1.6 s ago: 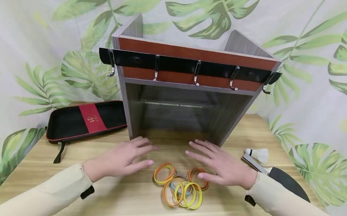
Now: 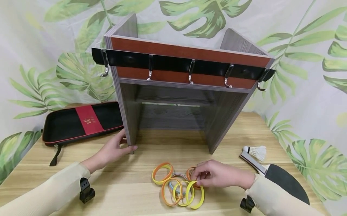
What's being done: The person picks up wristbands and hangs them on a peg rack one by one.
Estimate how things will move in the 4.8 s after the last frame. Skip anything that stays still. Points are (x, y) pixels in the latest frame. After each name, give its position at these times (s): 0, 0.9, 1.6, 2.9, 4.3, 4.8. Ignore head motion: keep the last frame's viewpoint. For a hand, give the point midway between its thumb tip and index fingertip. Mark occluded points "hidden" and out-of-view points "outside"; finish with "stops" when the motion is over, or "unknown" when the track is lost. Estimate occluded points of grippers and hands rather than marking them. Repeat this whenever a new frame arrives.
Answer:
yellow wristband: (195, 195) (153, 154) (109, 106) (107, 88) stops
right hand: (189, 182) (158, 148) (124, 111) (117, 102) (162, 165) (165, 164)

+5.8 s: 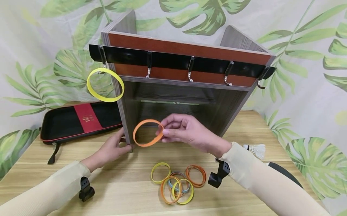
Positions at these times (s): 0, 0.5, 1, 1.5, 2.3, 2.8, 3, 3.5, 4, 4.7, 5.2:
orange wristband: (149, 133) (149, 96) (147, 86) (149, 90) stops
yellow wristband: (160, 173) (160, 173) (160, 173) (160, 173) (160, 173) (160, 173) (160, 173) (160, 174) (161, 170) (163, 160) (163, 143)
right hand: (156, 131) (158, 105) (158, 97) (154, 102) (153, 123) (157, 151) (158, 158) (157, 165) (158, 159) (163, 153) (167, 138)

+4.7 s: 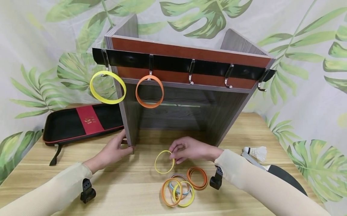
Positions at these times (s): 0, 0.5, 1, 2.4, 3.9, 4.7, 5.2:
yellow wristband: (164, 162) (164, 144) (172, 110) (187, 94) stops
orange wristband: (172, 193) (172, 193) (172, 193) (172, 193) (173, 193) (174, 188) (176, 178)
right hand: (164, 155) (168, 140) (180, 113) (188, 105) (165, 180) (168, 175) (173, 165)

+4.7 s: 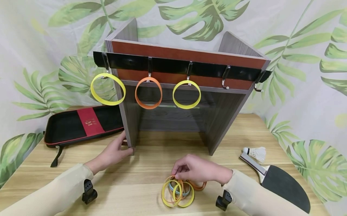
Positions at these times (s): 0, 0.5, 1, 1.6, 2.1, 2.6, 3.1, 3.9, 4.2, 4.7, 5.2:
orange wristband: (174, 188) (175, 178) (185, 150) (215, 108) (224, 94) (221, 97) stops
right hand: (168, 176) (173, 165) (187, 142) (219, 108) (227, 101) (222, 105) (210, 112) (167, 170) (163, 179) (164, 180) (165, 177)

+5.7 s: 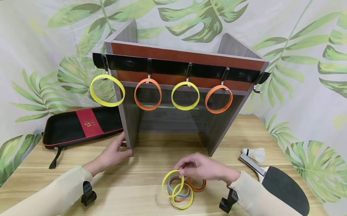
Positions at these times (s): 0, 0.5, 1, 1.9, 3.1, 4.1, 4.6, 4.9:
yellow wristband: (173, 184) (191, 164) (212, 143) (258, 97) (251, 101) stops
right hand: (172, 171) (191, 156) (215, 138) (259, 101) (240, 114) (175, 179) (169, 187) (170, 187)

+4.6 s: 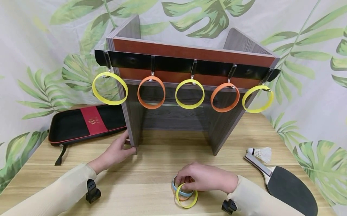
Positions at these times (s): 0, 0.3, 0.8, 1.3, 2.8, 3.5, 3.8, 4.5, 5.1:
yellow wristband: (187, 196) (187, 196) (189, 196) (189, 198) (101, 106) (106, 86) (109, 89) stops
right hand: (173, 186) (173, 186) (175, 185) (181, 187) (119, 110) (117, 98) (118, 101) (131, 116) (164, 147)

